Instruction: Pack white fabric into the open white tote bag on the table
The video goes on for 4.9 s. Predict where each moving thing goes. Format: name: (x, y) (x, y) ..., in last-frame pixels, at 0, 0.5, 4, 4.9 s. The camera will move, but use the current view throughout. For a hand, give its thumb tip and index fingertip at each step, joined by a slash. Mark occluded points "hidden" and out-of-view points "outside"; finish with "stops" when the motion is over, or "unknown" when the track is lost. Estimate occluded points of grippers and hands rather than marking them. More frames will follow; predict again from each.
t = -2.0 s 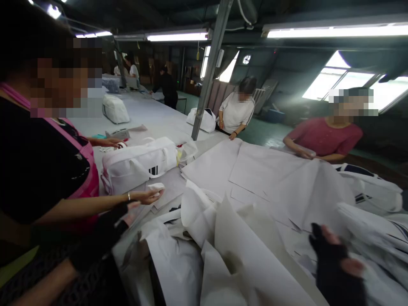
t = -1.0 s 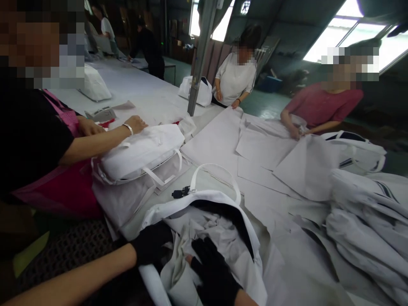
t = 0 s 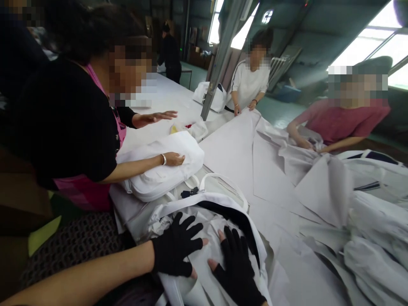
crumpled white stuffing sheets: (205, 255) (195, 246) (216, 251) (208, 277)
folded dark strap with SPORT lettering: (190, 193) (190, 193) (199, 282) hidden
left hand: (195, 275)/(205, 241) (180, 273)/(190, 247) (193, 254)/(203, 251) outside/(252, 289)
right hand: (213, 258)/(222, 231) (200, 263)/(207, 229) (188, 256)/(187, 239) (215, 300)/(218, 288)

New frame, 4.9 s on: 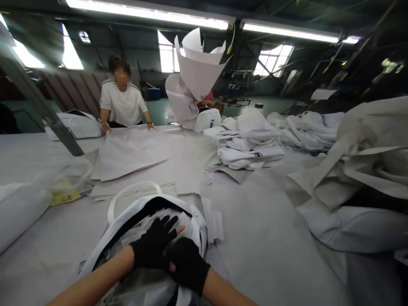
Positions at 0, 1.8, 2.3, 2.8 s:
crumpled white stuffing sheets: (147, 259) (155, 256) (149, 256) (156, 236)
white tote bag with dark lining: (150, 247) (159, 246) (156, 213) (156, 213)
folded dark strap with SPORT lettering: hidden (152, 256) (151, 243) hidden
left hand: (172, 266)/(180, 225) (146, 215)/(144, 202) (137, 257)/(146, 238) (125, 238)/(128, 223)
right hand: (165, 263)/(167, 254) (182, 264)/(182, 268) (164, 245)/(156, 230) (136, 249)/(138, 221)

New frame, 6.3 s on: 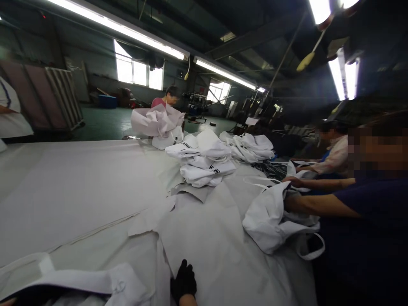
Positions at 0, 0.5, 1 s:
flat white packing sheet: (150, 247) (167, 238) (167, 240)
right hand: (176, 280)/(186, 261) (187, 265)/(182, 269) (182, 266)/(185, 276)

